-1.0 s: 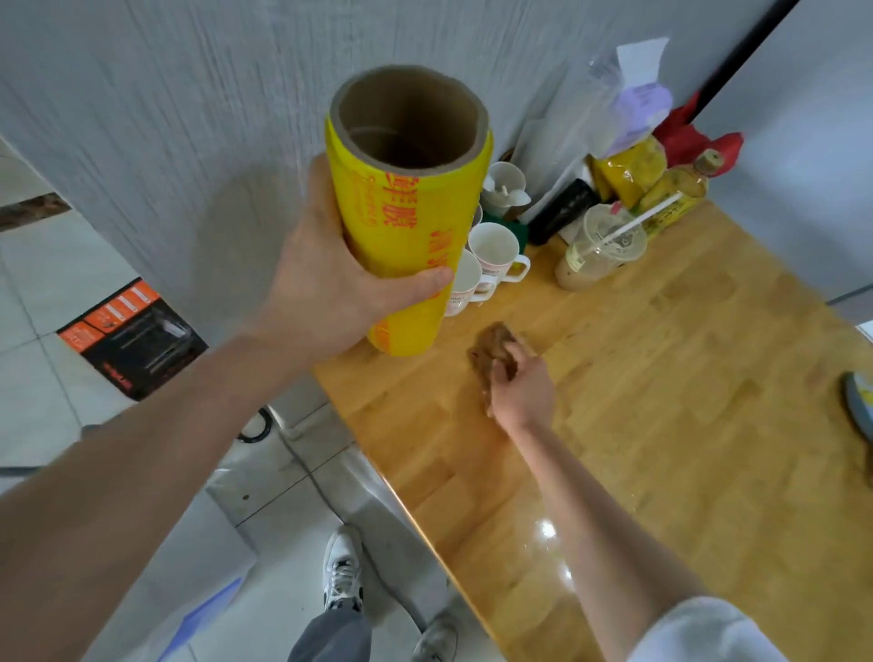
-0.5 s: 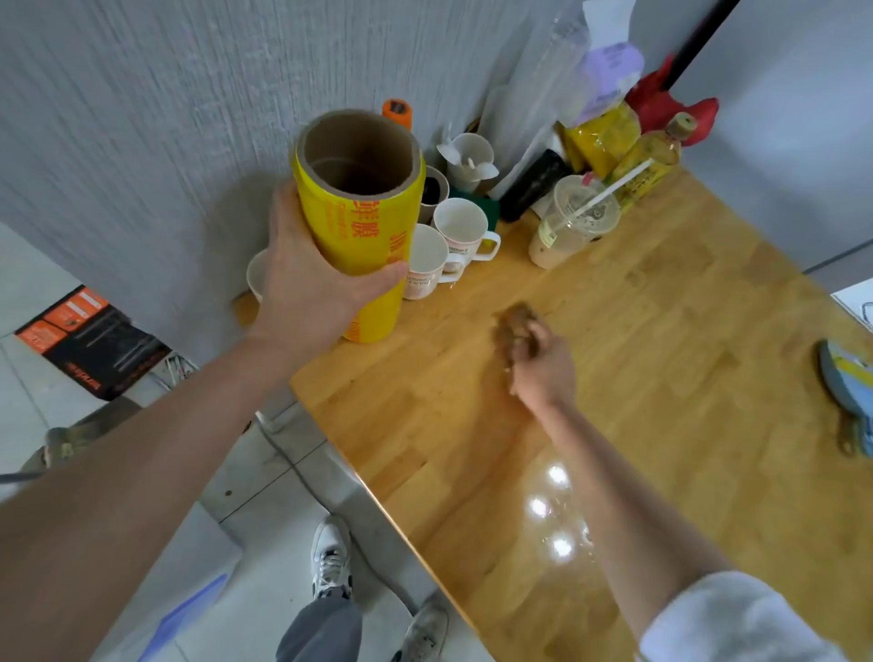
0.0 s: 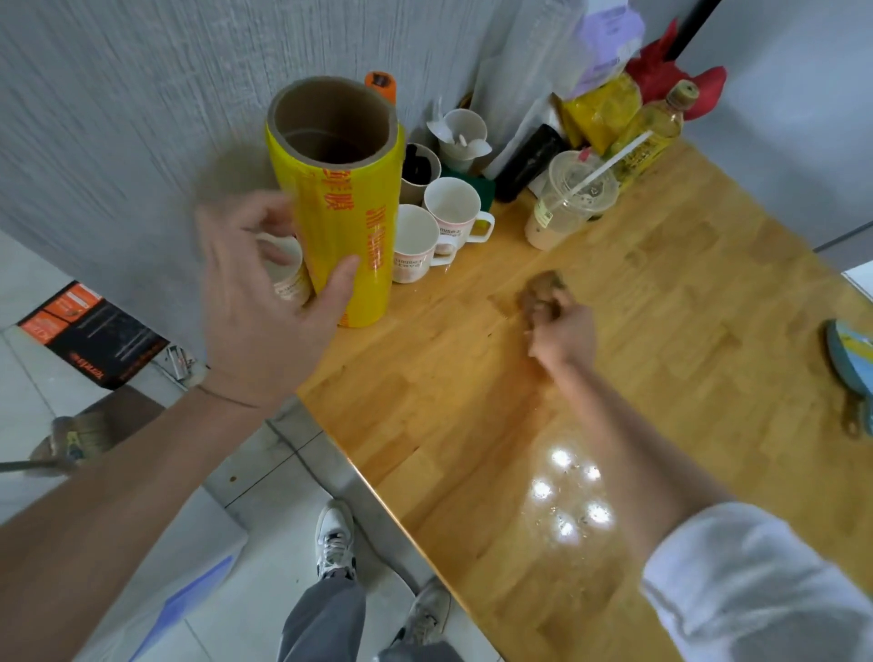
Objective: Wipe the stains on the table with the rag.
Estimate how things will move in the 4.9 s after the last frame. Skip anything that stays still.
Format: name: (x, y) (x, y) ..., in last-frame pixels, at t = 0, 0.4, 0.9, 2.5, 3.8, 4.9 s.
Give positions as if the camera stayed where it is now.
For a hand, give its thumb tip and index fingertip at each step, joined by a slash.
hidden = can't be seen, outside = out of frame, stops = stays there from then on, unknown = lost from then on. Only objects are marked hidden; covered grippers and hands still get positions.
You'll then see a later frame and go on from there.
brown rag: (542, 299) (535, 366) (615, 405) outside (813, 658) outside
left hand: (356, 255)/(296, 199) (378, 372)/(407, 345) (417, 430)/(408, 353) (503, 496)/(499, 421) (614, 504)/(594, 411) (618, 525)/(597, 442)
right hand: (540, 305)/(544, 291) (548, 375)/(545, 355) (631, 418)/(622, 404) outside outside/(808, 659) outside

